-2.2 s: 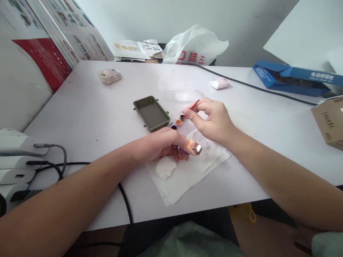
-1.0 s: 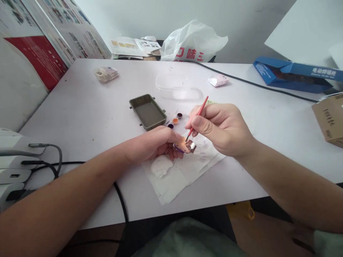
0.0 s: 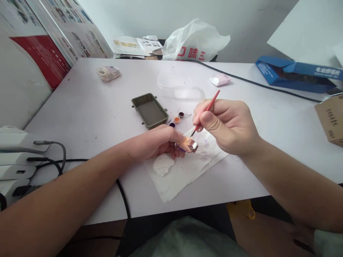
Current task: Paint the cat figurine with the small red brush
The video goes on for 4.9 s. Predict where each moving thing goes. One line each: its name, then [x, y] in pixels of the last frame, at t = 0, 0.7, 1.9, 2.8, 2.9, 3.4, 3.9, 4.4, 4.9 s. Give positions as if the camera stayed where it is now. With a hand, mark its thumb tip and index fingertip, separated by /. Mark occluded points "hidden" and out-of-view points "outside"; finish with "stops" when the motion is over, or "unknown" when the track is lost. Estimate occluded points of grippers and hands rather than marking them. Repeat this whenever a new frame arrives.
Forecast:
orange and purple cat figurine: [187, 145] [187, 145] [188, 145] [187, 145] [188, 145] [187, 145] [187, 146] [187, 141] [185, 133]
small red paintbrush: [205, 114] [204, 120] [202, 116] [202, 116] [206, 114] [198, 121] [204, 114] [210, 107] [219, 93]
left hand: [192, 141]/[194, 151] [191, 145]/[192, 153] [190, 141]/[196, 153] [191, 142]/[195, 153] [190, 142]/[195, 152] [190, 142]/[193, 151] [190, 143]/[195, 153] [189, 137]/[194, 147] [182, 127]/[192, 135]
right hand: [199, 117]/[194, 128] [198, 128]/[192, 136] [193, 118]/[194, 126] [193, 116]/[194, 128] [196, 115]/[196, 128] [191, 123]/[194, 133] [194, 120]/[195, 128] [207, 98]/[205, 117] [218, 80]/[213, 100]

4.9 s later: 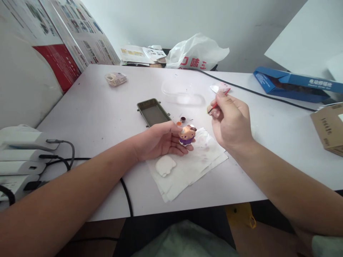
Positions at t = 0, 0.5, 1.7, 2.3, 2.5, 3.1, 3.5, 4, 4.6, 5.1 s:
orange and purple cat figurine: [187, 136] [184, 136] [183, 133] [181, 132] [181, 132] [180, 129] [180, 126] [185, 125] [191, 124] [189, 132]
small red paintbrush: [219, 101] [219, 102] [218, 122] [210, 116] [213, 113] [217, 109] [219, 108] [206, 119] [204, 126] [199, 136]
left hand: [184, 130]/[193, 138] [182, 126]/[190, 138] [181, 123]/[194, 139] [184, 121]/[190, 149] [184, 122]/[187, 151] [189, 133]/[182, 128] [185, 128]/[183, 125] [187, 131]/[192, 117] [192, 137]/[182, 109] [187, 121]/[196, 141]
right hand: [217, 89]/[213, 107] [216, 92]/[211, 110] [217, 111]/[213, 131] [204, 106]/[207, 123] [209, 99]/[213, 118] [213, 95]/[216, 113] [214, 95]/[217, 113] [205, 108]/[204, 125] [200, 124]/[198, 136] [195, 148]/[197, 151]

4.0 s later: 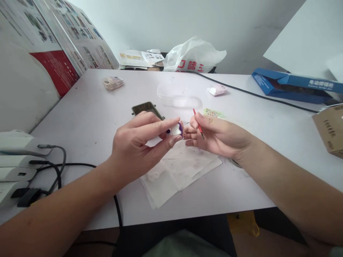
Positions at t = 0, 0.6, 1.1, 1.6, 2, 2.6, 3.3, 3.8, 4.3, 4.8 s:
orange and purple cat figurine: [175, 130] [181, 129] [179, 138] [180, 129] [175, 128] [173, 128] [171, 125] [180, 130] [180, 130] [169, 131]
small red paintbrush: [198, 124] [195, 130] [191, 141] [230, 120] [228, 115] [226, 115] [228, 116] [217, 107] [219, 110] [214, 107]
left hand: [178, 136]/[182, 122] [184, 142]/[174, 113] [178, 126]/[187, 147] [175, 125]/[191, 133] [171, 120]/[187, 131] [168, 119]/[183, 126] [154, 109]/[181, 127] [178, 133]/[188, 133] [177, 130]/[186, 135] [165, 117]/[178, 133]
right hand: [196, 112]/[196, 129] [190, 128]/[190, 141] [186, 154]/[189, 157] [235, 107]/[230, 138] [231, 98]/[232, 129] [227, 103]/[228, 128] [229, 104]/[231, 128] [223, 92]/[215, 117] [223, 98]/[216, 121] [212, 99]/[206, 115]

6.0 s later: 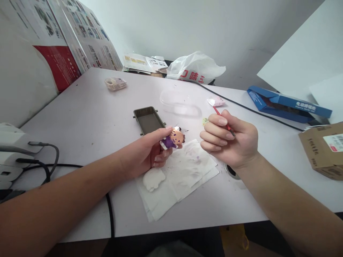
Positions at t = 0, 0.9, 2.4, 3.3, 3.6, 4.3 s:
orange and purple cat figurine: [173, 139] [176, 144] [182, 157] [188, 161] [188, 161] [176, 144]
small red paintbrush: [225, 123] [199, 127] [187, 126] [187, 126] [185, 129] [200, 118]
left hand: [175, 127]/[180, 146] [180, 132]/[183, 149] [189, 150]/[187, 166] [195, 160]/[186, 171] [194, 160]/[186, 171] [180, 133]/[183, 152]
right hand: [220, 110]/[227, 126] [194, 125]/[190, 132] [181, 128]/[180, 129] [181, 127]/[179, 129] [178, 131]/[176, 132] [194, 117]/[195, 121]

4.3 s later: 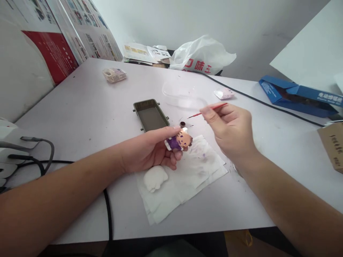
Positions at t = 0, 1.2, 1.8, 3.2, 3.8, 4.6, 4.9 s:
orange and purple cat figurine: [180, 141] [181, 144] [181, 144] [175, 146] [174, 146] [175, 151] [184, 164]
small red paintbrush: [208, 111] [215, 122] [215, 125] [216, 128] [217, 129] [213, 118] [198, 116]
left hand: [185, 128]/[188, 149] [186, 129]/[188, 150] [186, 130]/[189, 151] [183, 132]/[184, 155] [182, 132]/[181, 156] [182, 137]/[181, 161] [191, 157]/[186, 173]
right hand: [201, 110]/[201, 114] [206, 120]/[209, 128] [203, 125]/[207, 131] [208, 128]/[203, 130] [207, 130]/[205, 133] [205, 117]/[202, 120] [190, 117]/[190, 121]

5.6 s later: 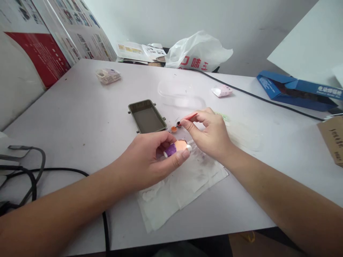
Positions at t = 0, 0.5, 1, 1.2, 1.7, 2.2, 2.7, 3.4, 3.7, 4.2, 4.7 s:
small red paintbrush: [188, 119] [212, 118] [203, 133] [203, 133] [202, 134] [206, 132] [203, 131] [203, 122] [186, 120] [182, 122] [182, 123]
left hand: [187, 155]/[178, 154] [186, 160]/[169, 155] [174, 153]/[163, 152] [174, 154]/[163, 152] [177, 154]/[163, 152] [177, 154]/[163, 150] [177, 154]/[162, 151] [178, 154]/[164, 153] [178, 156]/[163, 156] stops
right hand: [181, 121]/[180, 125] [204, 115]/[205, 125] [193, 138]/[195, 139] [195, 139]/[196, 139] [194, 138]/[196, 138] [196, 137]/[198, 138] [196, 135]/[198, 136] [192, 125]/[195, 127] [180, 123]/[181, 126] [176, 124]/[175, 128] [175, 125]/[173, 128]

